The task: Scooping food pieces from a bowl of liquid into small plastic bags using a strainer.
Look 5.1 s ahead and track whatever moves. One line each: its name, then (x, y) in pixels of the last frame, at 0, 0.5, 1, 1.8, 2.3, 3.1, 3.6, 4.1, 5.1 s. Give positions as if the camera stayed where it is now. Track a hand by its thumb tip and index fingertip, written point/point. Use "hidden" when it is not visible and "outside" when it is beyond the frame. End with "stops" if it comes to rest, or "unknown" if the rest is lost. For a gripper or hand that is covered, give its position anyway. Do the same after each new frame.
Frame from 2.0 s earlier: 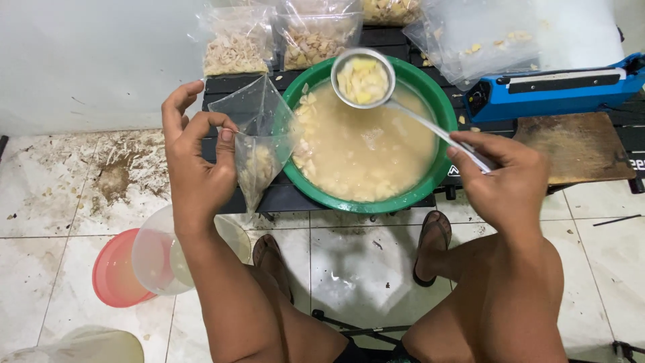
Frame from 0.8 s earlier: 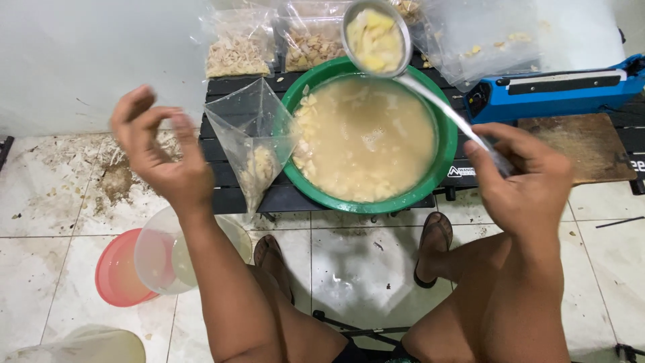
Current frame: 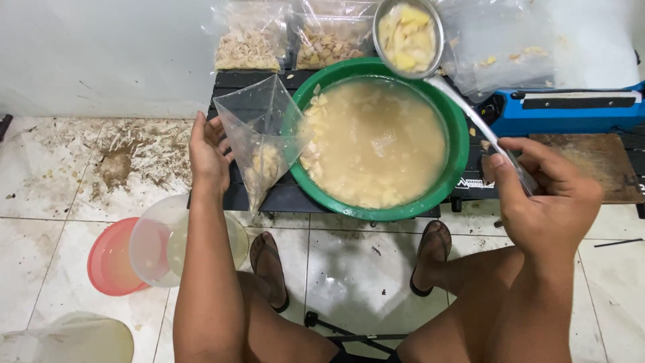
metal strainer ladle: (408, 37) (385, 46) (375, 76) (396, 65) (401, 43) (400, 55) (393, 61) (380, 88) (390, 72)
left hand: (196, 117)/(227, 119) (201, 144)/(228, 123) (218, 181)/(234, 157) (222, 148)/(249, 133) (229, 143)/(230, 119) stops
right hand: (495, 158)/(506, 139) (485, 162)/(497, 141) (475, 168)/(482, 146) (482, 161)/(487, 142) (491, 161)/(501, 141) (491, 164)/(499, 145) (484, 165)/(491, 145) (476, 170)/(482, 150) (484, 166)/(490, 147)

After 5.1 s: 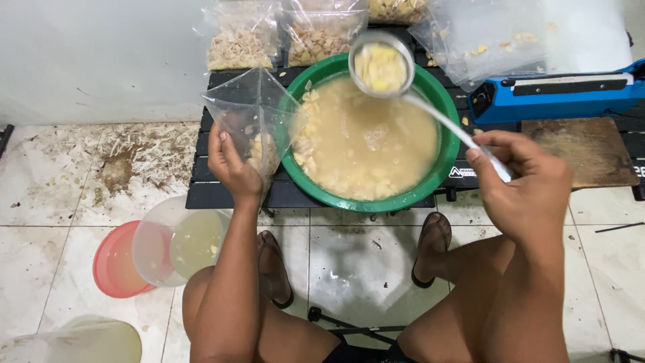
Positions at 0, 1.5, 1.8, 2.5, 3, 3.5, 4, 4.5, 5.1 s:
metal strainer ladle: (381, 66) (376, 51) (382, 49) (368, 88) (366, 100) (365, 111) (372, 92) (371, 93) (379, 41)
right hand: (477, 156)/(482, 136) (477, 154)/(480, 134) (481, 154)/(488, 134) (458, 168)/(469, 127) (469, 165)/(466, 142) (458, 164)/(464, 146) (467, 160)/(477, 152) (465, 159)/(472, 144) (482, 150)/(494, 134)

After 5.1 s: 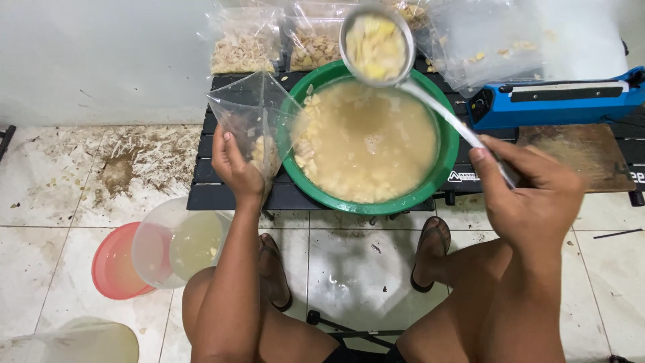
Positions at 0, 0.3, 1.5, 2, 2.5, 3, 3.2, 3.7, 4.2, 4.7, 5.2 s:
metal strainer ladle: (377, 46) (367, 96) (361, 103) (361, 98) (371, 82) (365, 63) (356, 89) (354, 101) (360, 105) (369, 67) (374, 51)
left hand: (228, 138)/(230, 116) (226, 137)/(228, 116) (227, 137)/(229, 115) (228, 137)/(228, 116) (225, 137)/(225, 117) (270, 154)/(251, 146) (265, 147)/(260, 152) (265, 152)/(260, 154) (256, 159)/(251, 160) stops
right hand: (477, 152)/(488, 136) (458, 161)/(465, 146) (464, 158)/(471, 144) (460, 160)/(468, 142) (467, 153)/(476, 138) (467, 153)/(477, 136) (454, 157)/(460, 140) (451, 158)/(456, 143) (453, 159)/(456, 144) (469, 152)/(476, 139) (469, 152)/(476, 141)

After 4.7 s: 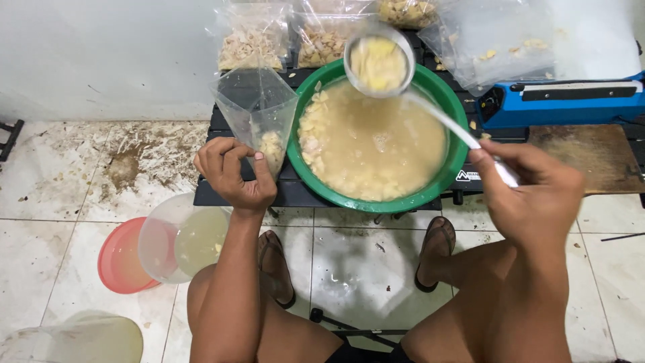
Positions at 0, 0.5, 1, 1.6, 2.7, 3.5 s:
metal strainer ladle: (379, 63) (384, 46) (369, 89) (375, 96) (381, 106) (394, 68)
small clear plastic bag with a few food pieces: (257, 120) (257, 120) (257, 121) (256, 121) (258, 118) (236, 131)
left hand: (259, 155)/(253, 156) (257, 154)/(252, 156) (258, 155)/(252, 155) (255, 154)/(250, 156) (245, 145)/(240, 144) (205, 149)/(203, 148)
right hand: (480, 152)/(488, 138) (481, 152)/(489, 141) (468, 160)/(473, 145) (470, 160)/(476, 144) (471, 161)/(485, 152) (493, 153)/(502, 140)

